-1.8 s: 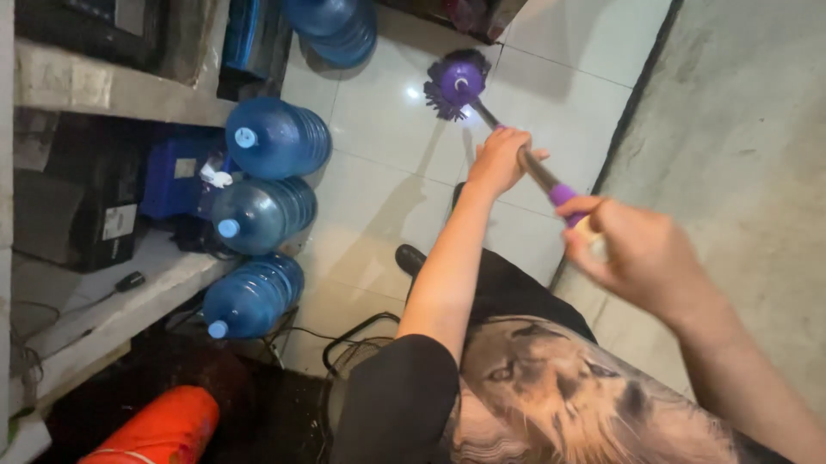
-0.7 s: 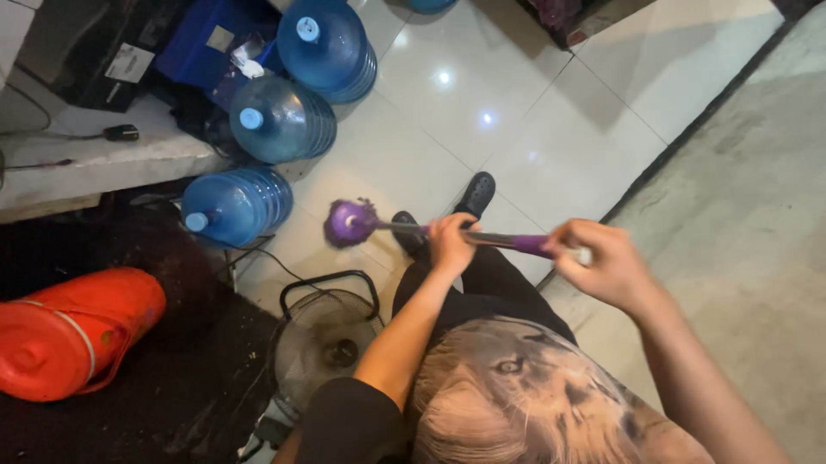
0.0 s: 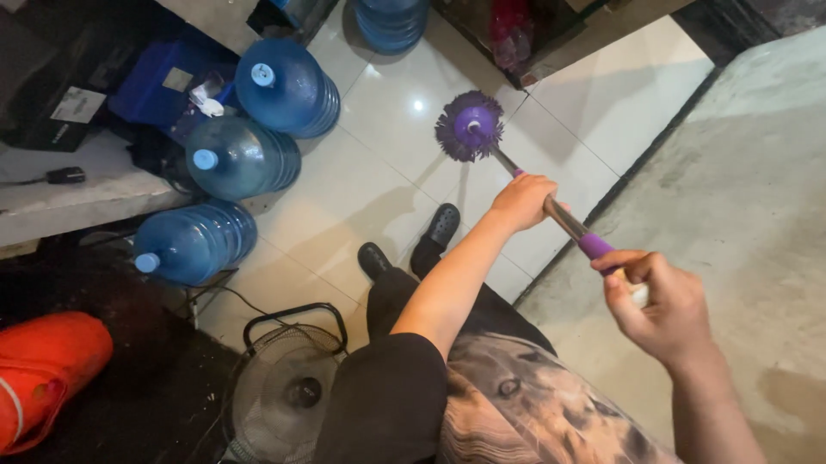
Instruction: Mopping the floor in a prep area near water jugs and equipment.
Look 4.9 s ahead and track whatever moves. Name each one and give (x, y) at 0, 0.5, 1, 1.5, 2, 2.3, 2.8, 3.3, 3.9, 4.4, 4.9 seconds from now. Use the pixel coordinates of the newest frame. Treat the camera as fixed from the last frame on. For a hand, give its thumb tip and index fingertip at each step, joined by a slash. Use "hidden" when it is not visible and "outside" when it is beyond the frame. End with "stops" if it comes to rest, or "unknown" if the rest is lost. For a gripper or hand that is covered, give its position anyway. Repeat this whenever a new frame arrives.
purple spin mop with metal handle: (514, 170) (352, 215) (373, 138) (389, 92) (456, 126) (580, 198) (669, 281) (595, 200) (588, 228) (505, 188) (358, 131)
left hand: (569, 210)/(544, 203) (403, 222)/(396, 229) (449, 149)/(427, 164) (426, 143)/(427, 138) (494, 183)/(485, 167) (585, 262)/(567, 248) (630, 323)/(608, 308) (566, 241)/(557, 230) (619, 292)/(623, 260) (573, 229)/(572, 227) (424, 165)/(419, 156)
right hand: (610, 273)/(635, 281) (452, 236)/(468, 231) (505, 166)/(509, 167) (480, 182)/(485, 191) (544, 248)/(558, 251) (652, 327)/(674, 344) (675, 365)/(691, 365) (636, 305)/(648, 308) (762, 349)/(741, 356) (706, 276)/(688, 279) (449, 213)/(465, 208)

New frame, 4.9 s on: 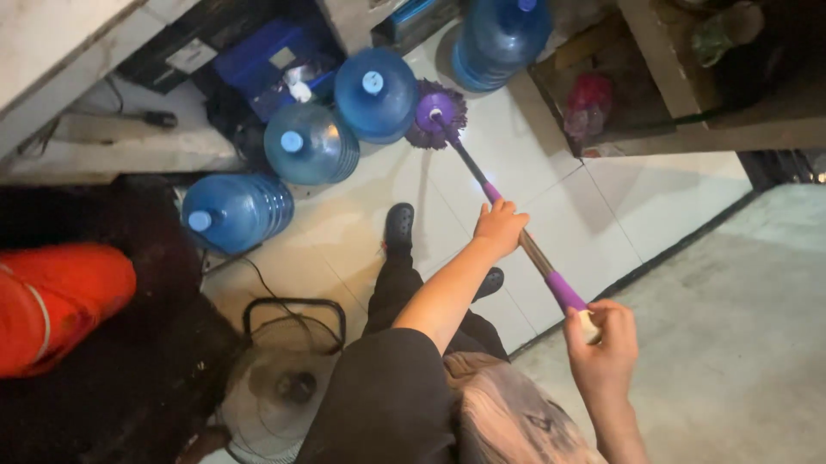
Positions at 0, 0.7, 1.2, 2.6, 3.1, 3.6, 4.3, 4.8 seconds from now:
purple spin mop with metal handle: (489, 191) (654, 362) (671, 441) (754, 346) (722, 286) (701, 290) (663, 329) (590, 248)
left hand: (528, 233)/(526, 223) (634, 425)/(624, 403) outside (715, 408)/(697, 383) (692, 343)/(665, 322) (659, 324)/(661, 312) (631, 361)/(628, 349) (576, 292)/(581, 282)
right hand: (573, 312)/(592, 314) outside outside (795, 456)/(796, 454) (799, 406)/(787, 391) (778, 417)/(767, 402) (722, 453)/(715, 435) (638, 375)/(637, 364)

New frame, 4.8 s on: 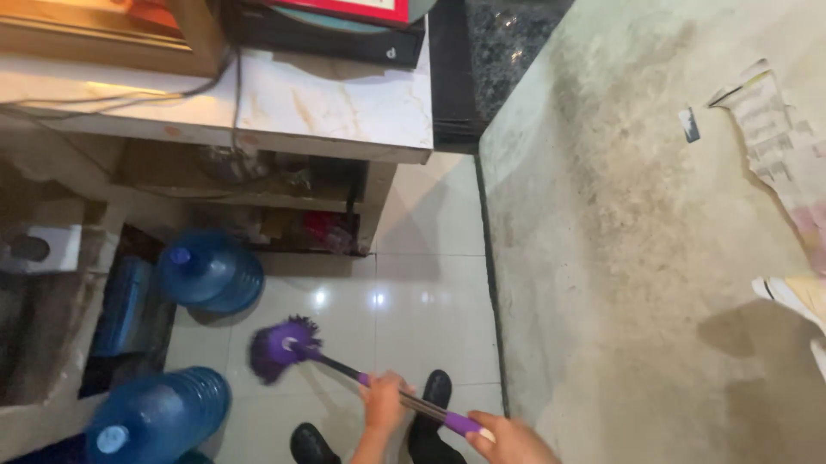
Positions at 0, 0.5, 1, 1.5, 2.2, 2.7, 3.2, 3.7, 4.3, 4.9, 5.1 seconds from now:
purple spin mop with metal handle: (361, 378) (330, 420) (285, 432) (452, 429) (426, 441) (319, 445) (504, 430) (422, 416) (350, 415) (467, 449) outside
left hand: (408, 396)/(404, 384) (370, 451)/(369, 446) (337, 435)/(335, 421) (497, 456)/(489, 443) (474, 455)/(462, 446) (378, 427)/(369, 417) (552, 455)/(547, 449) (473, 447)/(464, 430) (432, 428)/(410, 400) outside outside

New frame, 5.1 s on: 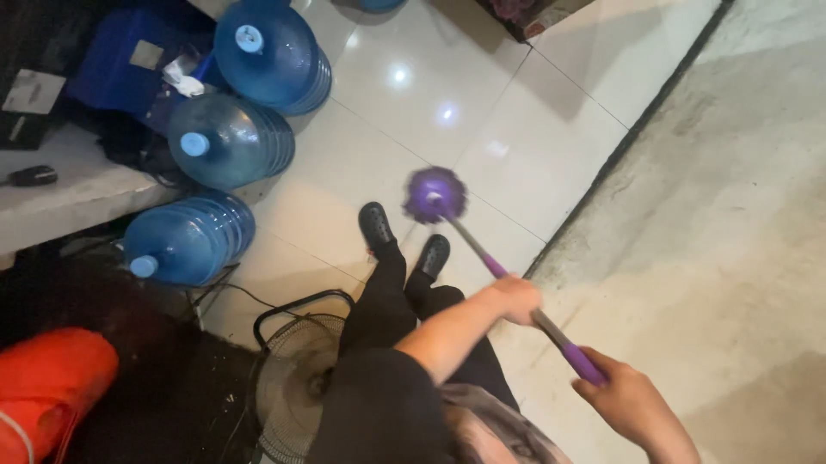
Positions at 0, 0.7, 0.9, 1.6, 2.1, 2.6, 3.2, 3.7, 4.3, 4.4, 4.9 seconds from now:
purple spin mop with metal handle: (493, 266) (485, 247) (487, 241) (357, 259) (383, 233) (287, 262) (348, 161) (291, 237) (372, 156) (404, 126) (370, 163)
left hand: (533, 324)/(522, 314) (550, 292)/(530, 276) (549, 285)/(533, 280) (435, 250)/(423, 250) (455, 247)/(438, 249) (349, 256)/(342, 240) (414, 192)/(405, 188) (358, 230)/(350, 235) (448, 155)/(429, 160) (480, 142)/(455, 149) (439, 161)/(428, 170)
right hand: (570, 379)/(579, 348) (573, 345)/(580, 322) (569, 338)/(581, 325) (446, 288)/(444, 262) (432, 287)/(449, 277) (354, 275)/(346, 255) (375, 234)/(386, 216) (345, 243)/(352, 230) (443, 162)/(452, 150) (463, 162)/(474, 143) (436, 171)/(438, 154)

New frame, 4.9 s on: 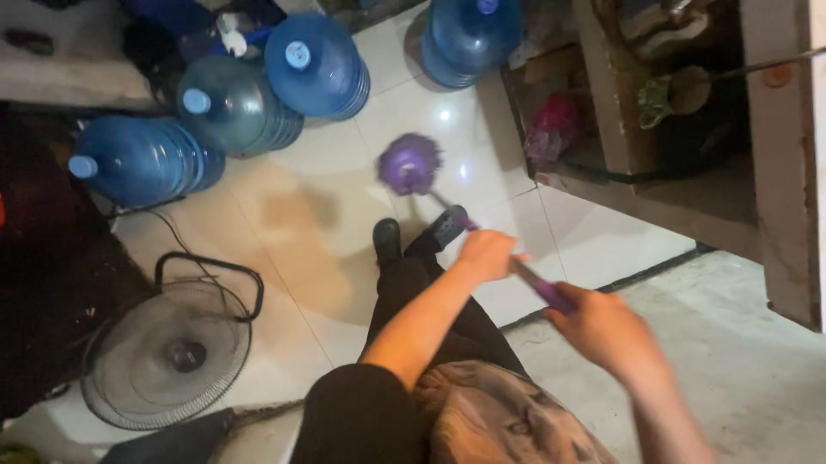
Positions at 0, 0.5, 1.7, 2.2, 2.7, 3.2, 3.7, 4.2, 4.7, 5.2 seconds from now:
purple spin mop with metal handle: (467, 224) (495, 240) (531, 199) (571, 313) (543, 259) (586, 353) (584, 424) (517, 285) (482, 241) (483, 356)
left hand: (525, 258)/(506, 253) (545, 280)/(530, 271) (517, 259)/(509, 250) (518, 361)/(518, 345) (501, 302)/(497, 295) (561, 392)/(566, 377) (556, 456)/(556, 452) (492, 307)/(498, 300) (459, 304)/(479, 295) (436, 396)/(446, 392)
right hand: (546, 312)/(552, 288) (582, 345)/(590, 324) (557, 324)/(568, 309) (550, 400)/(563, 394) (523, 379)/(533, 361) outside outside (533, 396)/(534, 381) (476, 388)/(485, 374) (440, 433)/(451, 437)

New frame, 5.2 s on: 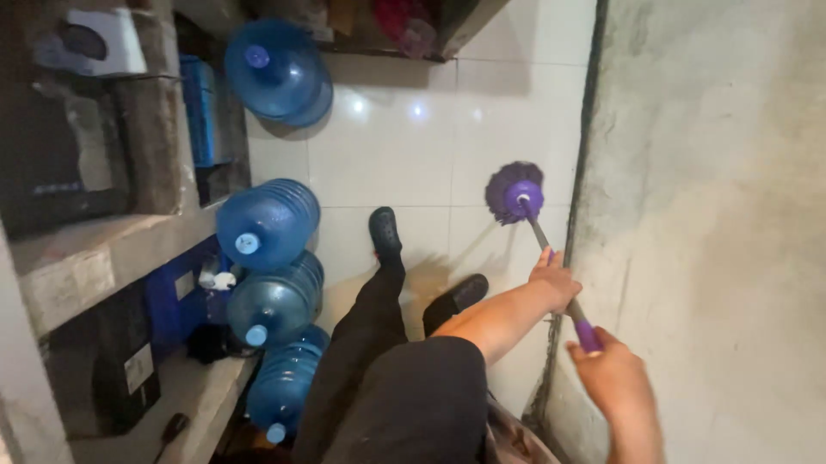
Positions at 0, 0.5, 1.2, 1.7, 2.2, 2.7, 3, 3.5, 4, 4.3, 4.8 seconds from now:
purple spin mop with metal handle: (545, 249) (518, 256) (499, 277) (684, 352) (572, 343) (474, 344) (588, 367) (627, 364) (498, 350) (586, 361) (681, 326)
left hand: (568, 311)/(572, 296) (544, 317)/(538, 306) (557, 313)/(537, 285) (706, 396)/(688, 376) (614, 390)/(596, 369) (527, 362)/(504, 332) (632, 413)/(605, 384) (643, 407)/(628, 389) (530, 348)/(510, 335) (625, 364)/(602, 351) (692, 360)/(673, 347)
right hand: (576, 344)/(595, 331) (587, 368)/(592, 348) (609, 370)/(601, 345) outside/(772, 456) outside/(684, 445) (589, 449)/(582, 418) outside outside/(723, 463) (605, 412)/(591, 386) (722, 456)/(706, 425) (771, 437)/(773, 434)

